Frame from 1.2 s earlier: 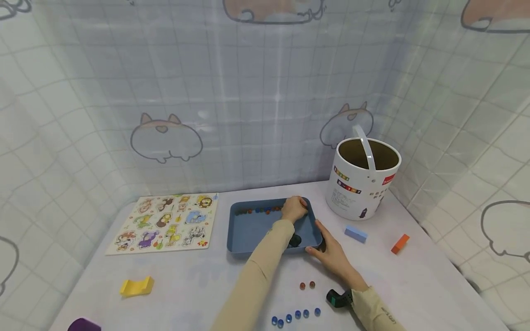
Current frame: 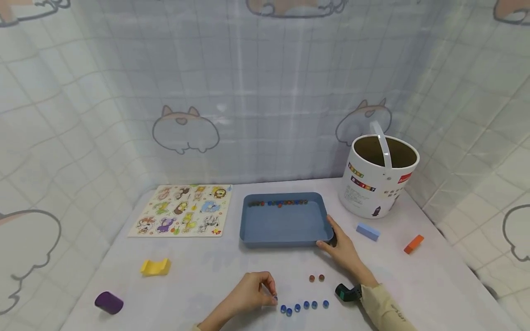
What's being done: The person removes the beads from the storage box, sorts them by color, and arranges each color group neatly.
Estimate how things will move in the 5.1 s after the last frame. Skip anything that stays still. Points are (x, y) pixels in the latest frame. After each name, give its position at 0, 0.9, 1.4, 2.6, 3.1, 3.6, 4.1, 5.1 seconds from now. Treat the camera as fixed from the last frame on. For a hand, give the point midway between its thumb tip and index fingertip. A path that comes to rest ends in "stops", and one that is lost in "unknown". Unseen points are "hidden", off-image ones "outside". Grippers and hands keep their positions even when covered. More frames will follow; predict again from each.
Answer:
red glass bead: hidden hidden hidden hidden (309, 196) (308, 237) (306, 277) (306, 278)
left hand: (269, 302) (280, 236) (296, 196) (300, 201) (302, 198) (302, 237) (300, 282) (290, 208)

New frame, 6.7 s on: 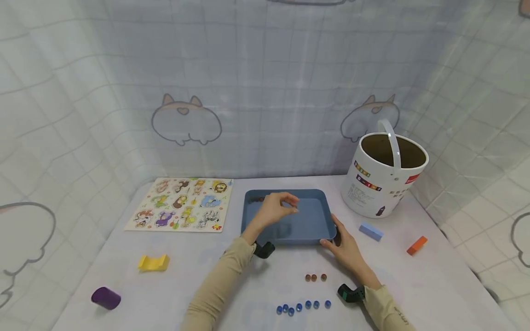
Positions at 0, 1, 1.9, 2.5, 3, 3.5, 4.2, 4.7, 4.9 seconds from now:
red glass bead: (296, 207) (303, 278) stops
blue glass bead: (300, 198) (300, 198) (300, 198) (300, 198) (300, 199) (295, 195) (275, 249) (268, 304) (269, 308)
left hand: (293, 209) (300, 283) (293, 196) (294, 196) (292, 201) (288, 197) (270, 250) (267, 308) (269, 313)

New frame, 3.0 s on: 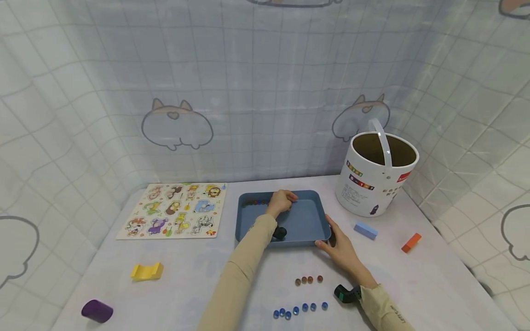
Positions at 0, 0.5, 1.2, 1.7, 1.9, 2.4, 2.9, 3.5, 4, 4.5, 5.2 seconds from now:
blue glass bead: (294, 200) (289, 197) (270, 253) (264, 309) (265, 313) (270, 314) stops
red glass bead: hidden hidden hidden hidden hidden hidden hidden hidden hidden (284, 199) (290, 267)
left hand: (286, 203) (282, 198) (265, 254) (263, 313) (265, 318) (268, 283) (283, 199) (278, 197) (277, 203) (278, 201) (286, 267)

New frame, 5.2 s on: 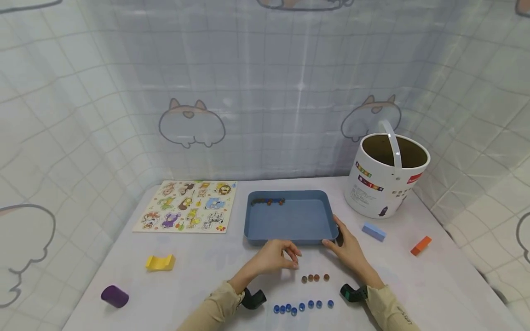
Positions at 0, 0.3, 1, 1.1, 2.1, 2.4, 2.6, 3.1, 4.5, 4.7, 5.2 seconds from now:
red glass bead: (296, 264) (297, 276) stops
red glass bead: hidden hidden hidden hidden hidden hidden (284, 203) (285, 200) (290, 278) stops
left hand: (293, 264) (294, 280) (293, 257) (288, 234) (275, 198) (278, 205) (278, 206) (279, 204) (289, 266) (284, 232) (278, 200)

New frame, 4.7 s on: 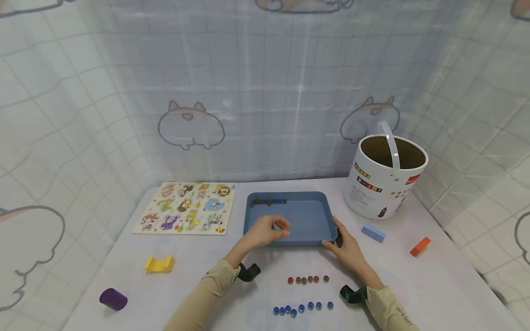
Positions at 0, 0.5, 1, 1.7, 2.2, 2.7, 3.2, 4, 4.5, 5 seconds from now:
red glass bead: hidden hidden hidden hidden (286, 197) (278, 225) (285, 271) (283, 278) stops
left hand: (283, 233) (278, 201) (279, 200) (274, 204) (279, 199) (272, 228) (279, 272) (282, 284) (268, 208) (267, 197)

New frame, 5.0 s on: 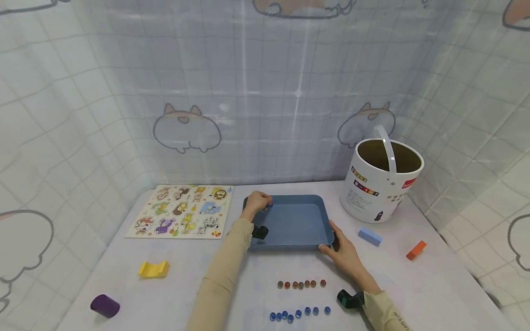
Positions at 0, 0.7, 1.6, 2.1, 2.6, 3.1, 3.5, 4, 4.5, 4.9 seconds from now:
blue glass bead: hidden hidden hidden (292, 207) (298, 208) (285, 208) (264, 284) (264, 314) (257, 314) (257, 314)
left hand: (264, 200) (264, 209) (287, 200) (287, 206) (292, 209) (278, 211) (257, 287) (261, 318) (257, 220) (263, 211)

